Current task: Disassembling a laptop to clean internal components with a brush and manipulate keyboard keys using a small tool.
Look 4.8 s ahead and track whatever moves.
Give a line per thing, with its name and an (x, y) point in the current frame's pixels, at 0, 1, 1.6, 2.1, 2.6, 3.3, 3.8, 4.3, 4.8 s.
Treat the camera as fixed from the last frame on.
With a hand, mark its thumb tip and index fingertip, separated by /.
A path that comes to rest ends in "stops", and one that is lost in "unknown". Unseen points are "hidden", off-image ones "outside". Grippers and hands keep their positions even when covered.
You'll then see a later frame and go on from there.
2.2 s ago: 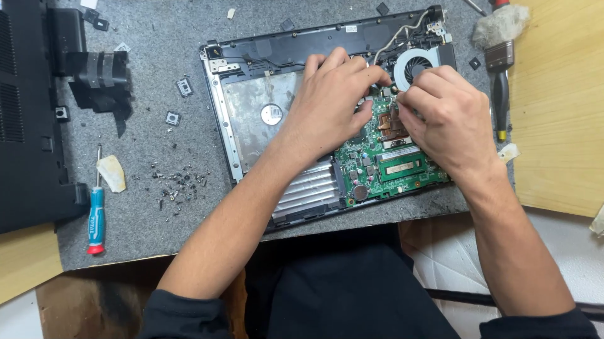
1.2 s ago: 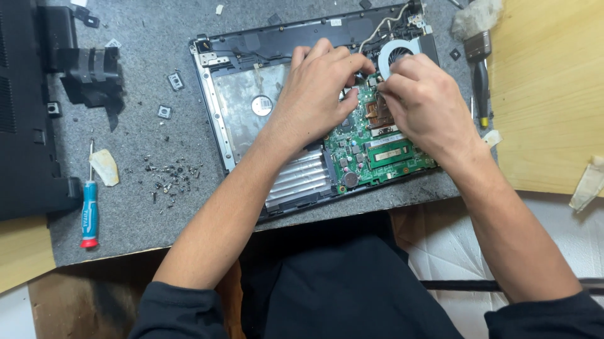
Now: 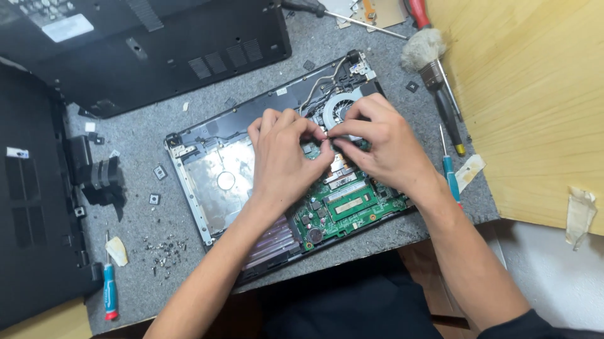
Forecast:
small fan cable connector: (327, 137) (326, 139) (330, 142) (330, 141) (329, 139) (333, 140) (341, 119) stops
left hand: (328, 146)/(320, 144) (323, 139)/(316, 139) (328, 142)/(318, 143) (324, 147)/(323, 144) (327, 144)/(325, 142) (329, 140)/(325, 138) (325, 139)/(325, 145) (332, 144)/(333, 141) (336, 156)/(331, 141)
right hand: (336, 139)/(334, 136) (329, 142)/(330, 141) (331, 141)/(331, 139) (338, 139)/(341, 142) (340, 142)/(342, 146) (342, 143)/(341, 145) (345, 111)/(350, 116) (347, 115)/(352, 123) (351, 116)/(353, 122)

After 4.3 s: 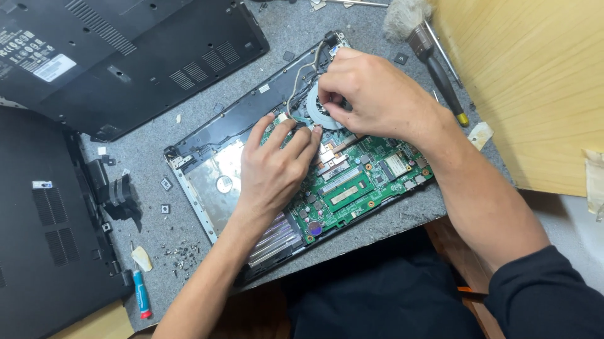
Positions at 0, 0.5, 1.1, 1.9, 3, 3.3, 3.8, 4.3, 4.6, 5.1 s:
small fan cable connector: (323, 107) (323, 105) (324, 105) (325, 107) (319, 132) stops
left hand: (316, 134)/(316, 131) (321, 146)/(316, 130) (317, 132)/(316, 129) (322, 138)/(315, 138) (315, 141)/(315, 136) (309, 147)/(313, 141) (312, 143)/(314, 138) (317, 134)/(315, 133) stops
right hand: (330, 100)/(335, 108) (333, 100)/(336, 107) (333, 102)/(334, 106) (332, 106)/(334, 106) (325, 131)/(324, 129) (322, 128)/(321, 125) (321, 131)/(321, 129) (324, 127)/(324, 130) stops

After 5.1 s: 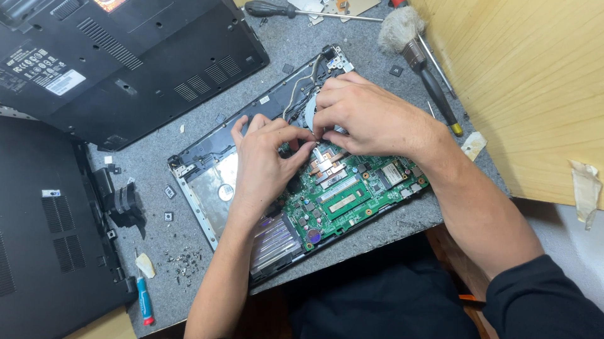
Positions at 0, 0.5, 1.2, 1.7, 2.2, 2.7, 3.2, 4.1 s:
left hand: (313, 142)/(313, 140) (319, 144)/(317, 142) (316, 141)/(313, 143) (314, 144)/(313, 142) (309, 150)/(314, 145) (302, 153)/(313, 147) (305, 152)/(313, 142) (312, 154)/(314, 144)

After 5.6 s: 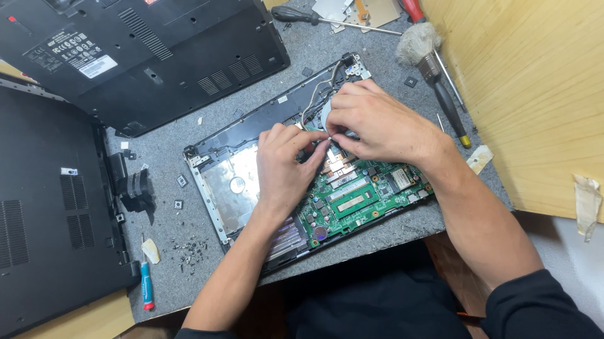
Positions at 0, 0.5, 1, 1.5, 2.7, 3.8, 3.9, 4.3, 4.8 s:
left hand: (328, 142)/(328, 137) (321, 143)/(318, 143) (319, 144)/(317, 144) (323, 145)/(324, 143) stops

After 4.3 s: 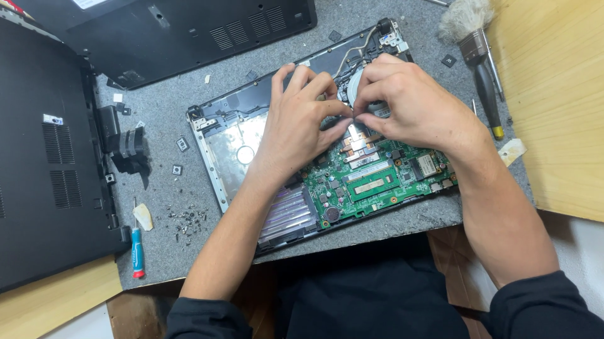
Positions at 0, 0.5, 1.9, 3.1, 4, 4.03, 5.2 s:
small fan cable connector: (353, 117) (357, 116) (367, 96) (356, 116) (357, 120) stops
left hand: (354, 122)/(348, 115) (360, 122)/(350, 116) (353, 119)/(347, 118) (354, 116)/(351, 116) (298, 66)/(289, 72) (298, 66)/(289, 71) (354, 132)/(349, 124)
right hand: (357, 119)/(360, 115) (364, 119)/(356, 117) (373, 86)/(368, 89) (361, 122)/(365, 116) (364, 116)/(364, 119) (364, 116)/(364, 119) (362, 126)/(360, 121)

